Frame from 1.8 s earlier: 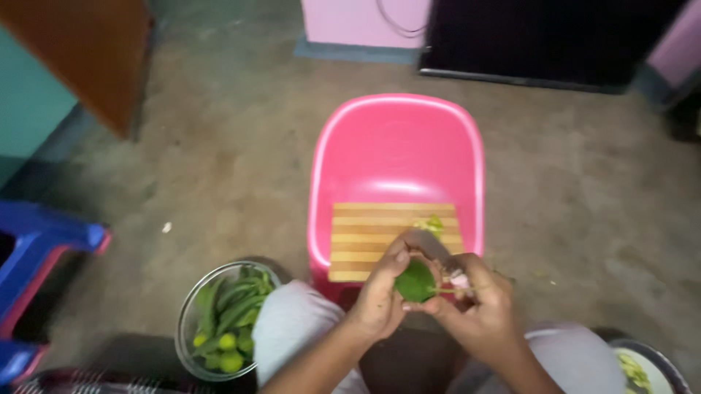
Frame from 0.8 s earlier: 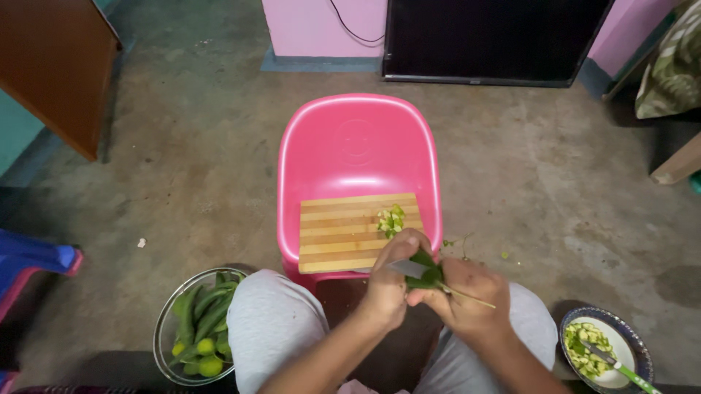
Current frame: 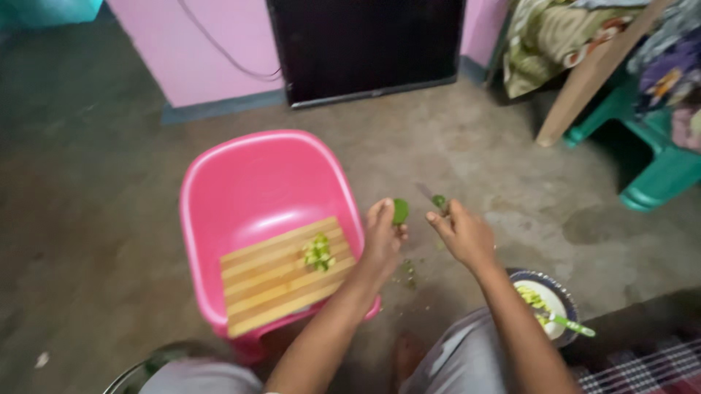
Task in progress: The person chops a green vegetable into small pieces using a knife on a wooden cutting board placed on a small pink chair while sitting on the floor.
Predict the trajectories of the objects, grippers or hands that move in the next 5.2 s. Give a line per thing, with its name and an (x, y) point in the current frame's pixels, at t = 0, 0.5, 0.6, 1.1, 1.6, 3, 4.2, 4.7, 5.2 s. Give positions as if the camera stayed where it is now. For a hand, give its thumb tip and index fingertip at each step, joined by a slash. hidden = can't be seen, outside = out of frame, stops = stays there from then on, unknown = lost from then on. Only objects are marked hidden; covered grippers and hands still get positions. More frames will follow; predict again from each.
small green gourd: (398, 211) (425, 180) (424, 179) (412, 195) (392, 244) (438, 199) (462, 199) (444, 198) (440, 199)
knife with pink handle: (444, 209) (446, 202) (448, 187) (424, 190) (437, 190) (451, 193) (475, 201) (477, 200) (465, 193)
left hand: (388, 202)/(393, 202) (420, 174)/(422, 173) (419, 174)/(421, 174) (400, 191)/(407, 196) (403, 243)/(389, 246) (431, 184)/(439, 204) (453, 186)/(454, 191) (435, 186)/(449, 195) (433, 185)/(444, 194)
right hand: (430, 217)/(442, 220) (433, 216)/(445, 207) (437, 201)/(444, 205) (411, 193)/(424, 205) (431, 190)/(436, 209) (431, 204)/(455, 210) (467, 194)/(475, 207) (463, 213)/(475, 211) (461, 195)/(460, 195)

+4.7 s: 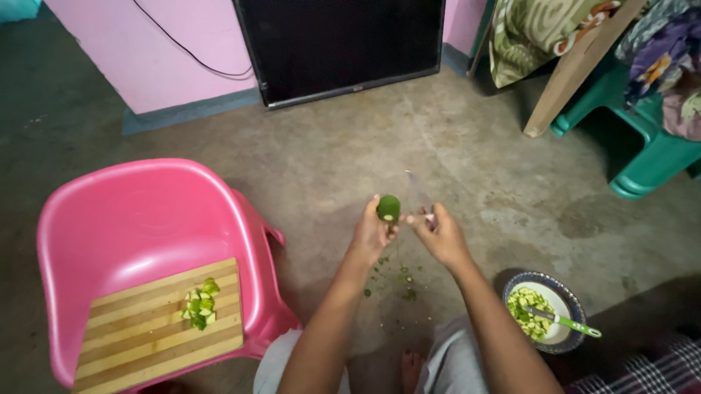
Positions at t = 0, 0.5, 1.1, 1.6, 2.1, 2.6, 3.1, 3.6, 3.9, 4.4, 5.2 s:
small green gourd: (388, 209) (374, 217) (370, 227) (378, 224) (375, 220) (375, 217) (398, 205) (394, 207) (395, 210) (391, 208) (388, 217)
knife with pink handle: (425, 207) (401, 208) (386, 224) (395, 220) (396, 223) (397, 227) (415, 221) (415, 220) (413, 227) (410, 220) (410, 215)
left hand: (377, 197)/(394, 205) (365, 201)/(378, 210) (365, 209)/(371, 227) (372, 211)/(377, 217) (367, 212)/(374, 216) (367, 206)/(369, 222) (385, 193)/(392, 215) (384, 194)/(392, 216) (381, 200)/(390, 221) (373, 193)/(388, 206) (379, 192)/(394, 209)
right hand: (410, 224)/(424, 219) (395, 212)/(396, 210) (356, 246)/(387, 230) (362, 240)/(393, 224) (363, 235)/(393, 227) (367, 229)/(394, 226) (392, 217)/(413, 221) (389, 217)/(410, 221) (389, 222)/(409, 225) (394, 218)/(405, 224) (392, 218)/(397, 222)

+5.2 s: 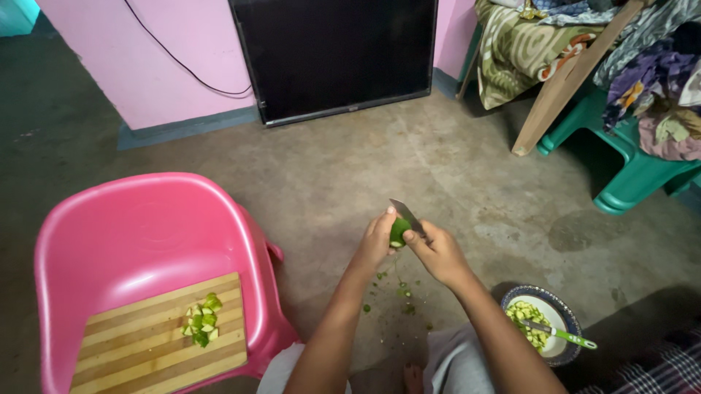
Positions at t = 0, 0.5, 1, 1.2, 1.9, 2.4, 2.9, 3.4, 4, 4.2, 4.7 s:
knife with pink handle: (422, 231) (418, 236) (416, 232) (411, 242) (416, 240) (414, 241) (411, 239) (411, 227) (410, 236) stops
left hand: (391, 209)/(405, 225) (386, 209)/(402, 225) (385, 212)/(395, 227) (382, 214)/(396, 229) (382, 217)/(389, 235) (380, 217)/(390, 235) (377, 216)/(387, 232) (380, 215)/(395, 225) (376, 219)/(391, 233) (375, 217)/(390, 233) (376, 210)/(388, 231)
right hand: (405, 233)/(408, 237) (397, 237)/(409, 241) (392, 236)/(414, 241) (391, 236)/(408, 242) stops

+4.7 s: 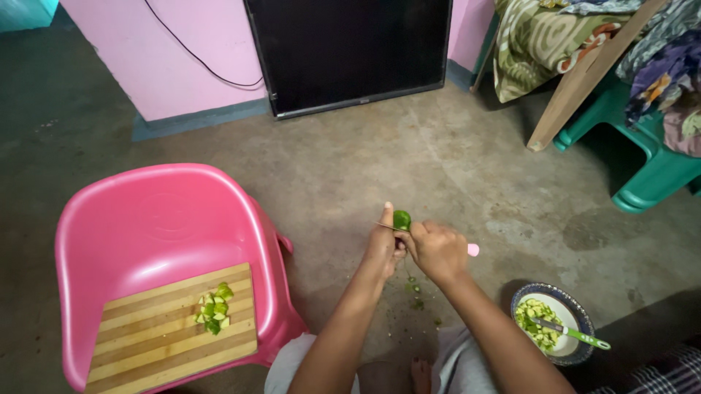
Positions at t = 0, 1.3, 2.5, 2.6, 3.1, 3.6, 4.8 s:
right hand: (398, 233)/(417, 236) (401, 223)/(408, 233) (397, 232)/(418, 231) (397, 232)/(419, 231) (396, 234)/(420, 236) (393, 229)/(416, 232) (385, 232)/(405, 225)

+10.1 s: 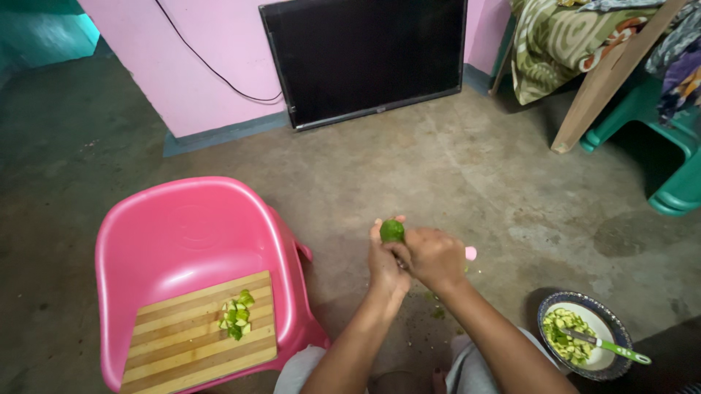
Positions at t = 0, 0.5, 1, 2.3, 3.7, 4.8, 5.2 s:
knife with pink handle: (418, 243) (412, 246) (427, 225) (411, 233) (418, 237) (421, 243) (421, 242)
left hand: (377, 222)/(401, 221) (374, 220)/(398, 219) (374, 213)/(392, 229) (378, 217)/(393, 225) (385, 218)/(395, 228) (394, 219)/(404, 230) (393, 218)/(402, 229)
right hand: (385, 245)/(411, 245) (384, 246)/(409, 246) (409, 241)/(421, 239) (383, 243)/(409, 243) (389, 242)/(408, 244) stops

